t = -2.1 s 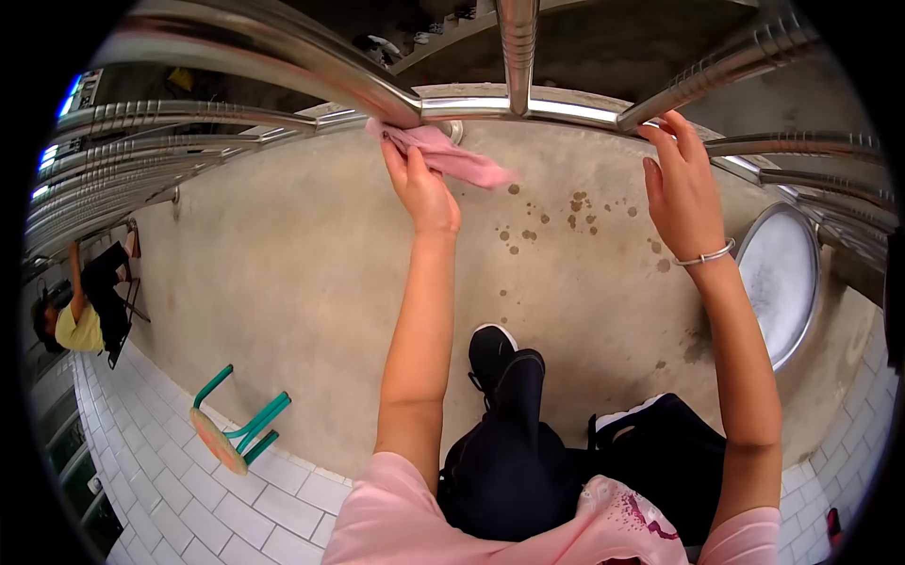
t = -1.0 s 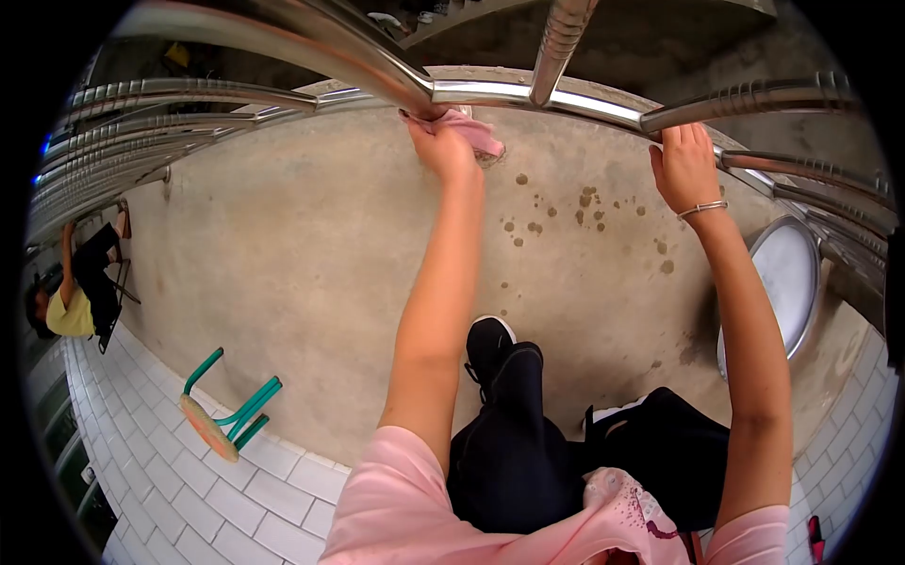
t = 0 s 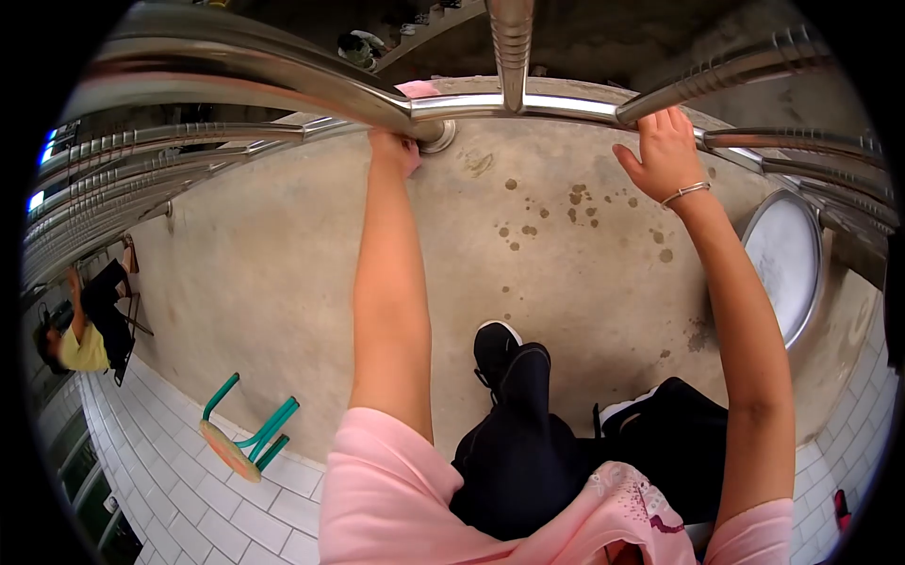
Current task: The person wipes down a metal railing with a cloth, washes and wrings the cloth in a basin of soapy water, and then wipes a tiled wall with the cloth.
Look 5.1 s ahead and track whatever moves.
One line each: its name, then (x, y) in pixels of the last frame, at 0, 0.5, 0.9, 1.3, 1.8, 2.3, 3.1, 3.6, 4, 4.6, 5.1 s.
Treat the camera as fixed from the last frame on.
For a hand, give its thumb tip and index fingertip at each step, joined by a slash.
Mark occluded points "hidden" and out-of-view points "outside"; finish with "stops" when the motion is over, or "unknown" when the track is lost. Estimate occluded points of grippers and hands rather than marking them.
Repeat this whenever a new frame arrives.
pink cloth: (412, 148) (443, 160) (445, 141) (475, 127) (430, 185) (427, 167) (481, 151) (457, 131) (437, 151) (394, 147) (382, 152)
left hand: (399, 104)/(406, 96) (428, 150)/(400, 139) (458, 152)/(440, 123) (465, 97)/(444, 92) (404, 180)/(386, 166) (403, 118)/(412, 111) (465, 143)/(449, 117) (449, 161)/(458, 133) (420, 174)/(424, 150) (406, 93)/(413, 96) (401, 118)/(400, 118)

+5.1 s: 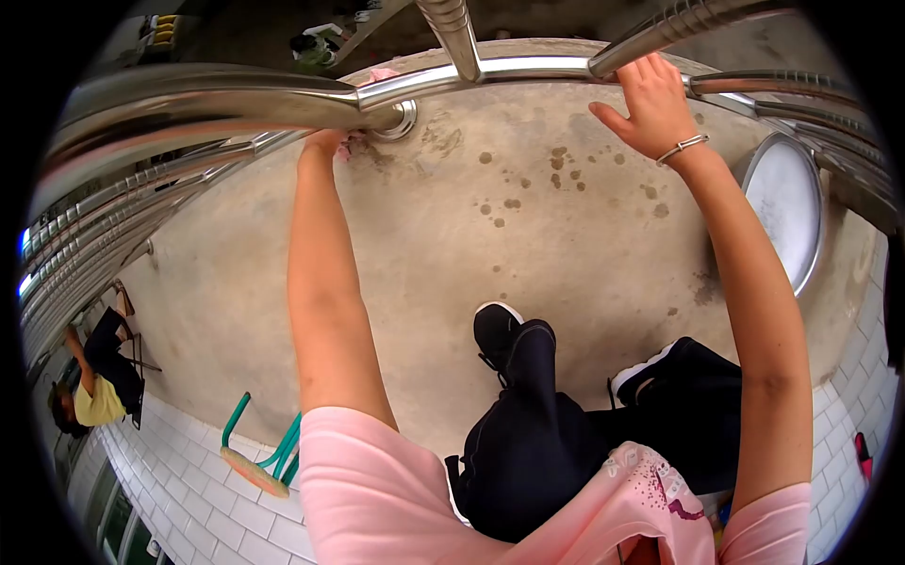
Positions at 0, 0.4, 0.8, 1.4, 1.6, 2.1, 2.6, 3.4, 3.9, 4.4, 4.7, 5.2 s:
pink cloth: (344, 147) (377, 149) (406, 122) (389, 140) (432, 140) (383, 153) (387, 159) (408, 140) (423, 110) (442, 127) (422, 160) (364, 152)
left hand: (356, 108)/(356, 108) (371, 151)/(371, 141) (436, 121)/(425, 97) (421, 89)/(406, 67) (439, 150)/(429, 143) (360, 139)/(363, 124) (358, 123)/(363, 106) (419, 151)/(408, 139) (439, 130)/(416, 111) (422, 126)/(413, 108) (401, 168)/(397, 144) (356, 88)/(371, 101)

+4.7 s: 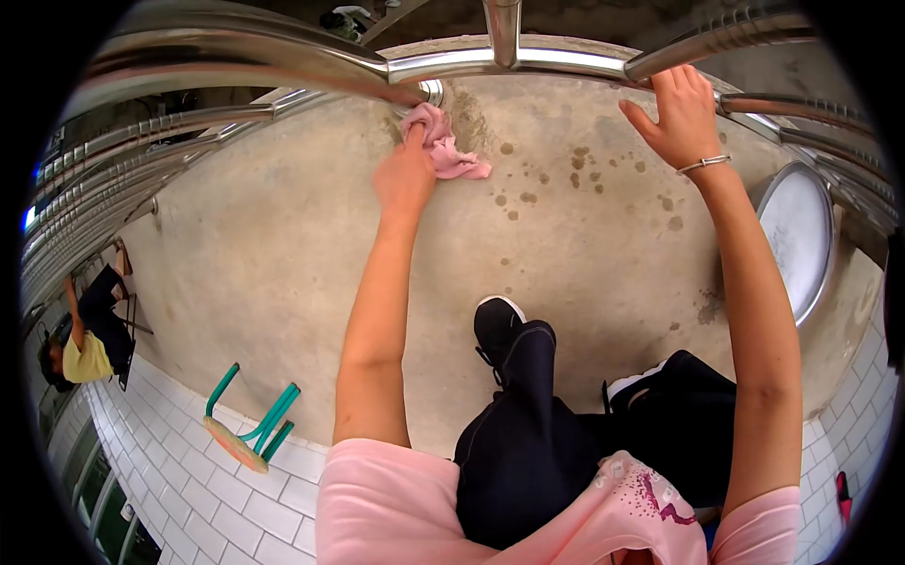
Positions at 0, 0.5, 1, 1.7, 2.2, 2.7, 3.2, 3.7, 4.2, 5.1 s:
pink cloth: (443, 144) (385, 130) (409, 145) (787, 257) (793, 264) (798, 270) (774, 260) (814, 281) (816, 309) (803, 319)
left hand: (421, 150)/(419, 125) (385, 64)/(399, 80) (397, 118)/(408, 109) (779, 229)/(786, 227) (752, 243)/(745, 229) (804, 244)/(789, 245) (782, 245)/(780, 226) (817, 306)/(809, 298) (814, 340)/(814, 332) (807, 302)/(802, 313)
right hand: (632, 96)/(645, 66) (629, 98)/(644, 70) (639, 107)/(652, 63) (790, 288)/(799, 274) (772, 246)/(748, 239) (812, 283)/(807, 260) (794, 297)/(778, 281) (810, 301)/(814, 280) (824, 301)/(813, 294) (812, 307)/(805, 317)

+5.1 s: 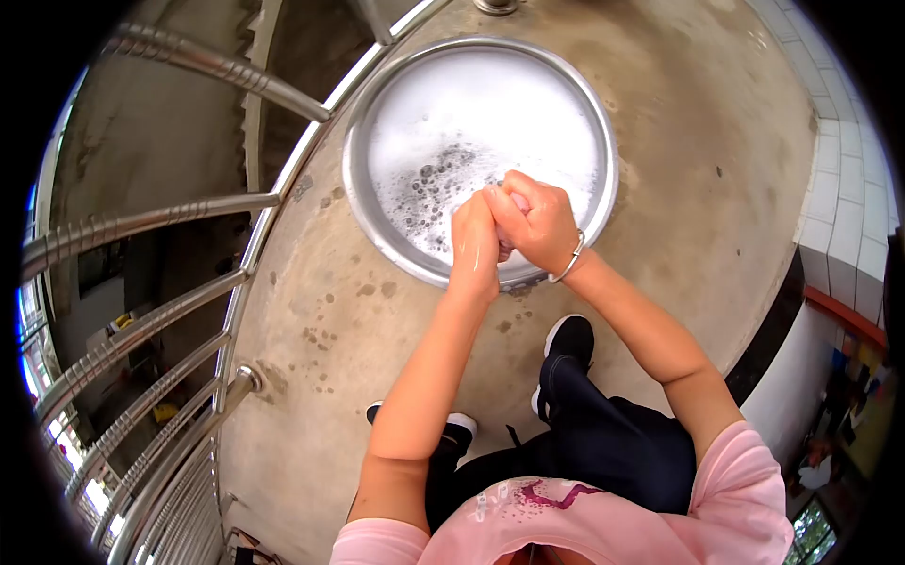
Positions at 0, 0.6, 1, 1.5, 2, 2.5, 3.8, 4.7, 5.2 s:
pink cloth: (512, 209) (363, 249) (341, 200) (571, 18) outside outside hidden (508, 14) outside
left hand: (492, 188)/(509, 203) (343, 233)/(370, 234) (345, 281)/(342, 253) (242, 106)/(192, 69) (194, 28)/(203, 14) (200, 34)/(211, 21) (208, 31)/(224, 16) (208, 31)/(224, 12) (206, 35)/(219, 22)
right hand: (490, 192)/(513, 203) (431, 226)/(429, 159) (348, 217)/(345, 206) (558, 25)/(560, 23) outside outside outside (523, 16)/(512, 14) outside

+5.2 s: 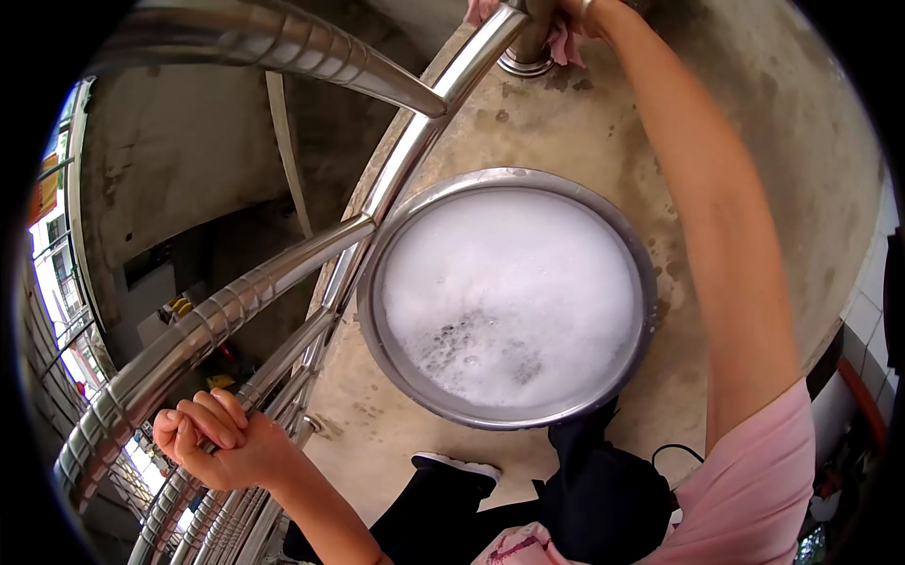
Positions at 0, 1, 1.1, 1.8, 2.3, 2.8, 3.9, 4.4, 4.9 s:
pink cloth: (561, 40) (521, 88) (518, 91) (530, 88) (544, 90) (566, 94) (488, 411) (477, 428) (506, 324)
left hand: (179, 417)/(179, 410) (179, 411)/(175, 408) (179, 412)/(175, 409) (183, 409)/(181, 404) (182, 408)/(185, 407) (184, 407)/(181, 405) (305, 429)/(265, 423) (413, 399)/(418, 386) (421, 395)/(429, 384)
right hand: outside (517, 31)/(502, 33) (512, 32)/(496, 37) (527, 53)/(530, 60) outside/(541, 4) (573, 74)/(561, 63) (504, 413)/(526, 398) (503, 443)/(499, 427) (544, 298)/(542, 294)

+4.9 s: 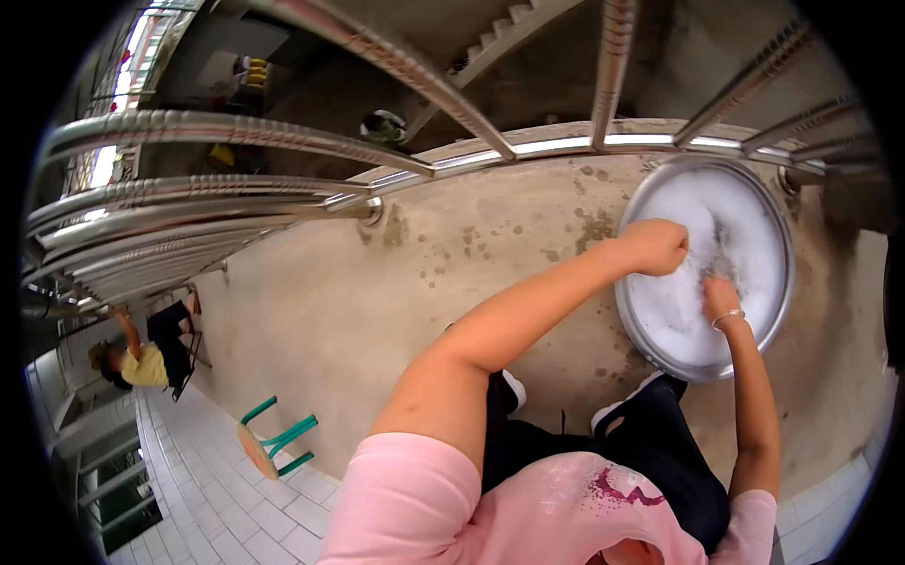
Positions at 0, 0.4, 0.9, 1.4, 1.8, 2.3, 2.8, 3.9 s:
pink cloth: (718, 268) (786, 292) (772, 295) (765, 281) (779, 263) (789, 282) (748, 251) (701, 258)
left hand: (677, 248)/(676, 249) (784, 272)/(797, 257) (724, 258)/(726, 243) (734, 256)/(741, 237) (717, 215)/(723, 205) (731, 242)/(737, 224) (687, 202)/(699, 190) (688, 238)/(689, 232)
right hand: (708, 286)/(705, 284) (804, 273)/(798, 268) (822, 285)/(820, 269) (805, 265)/(797, 255) (828, 275)/(824, 263) (836, 288)/(825, 279) (800, 278)/(795, 270) (691, 293)/(697, 257)

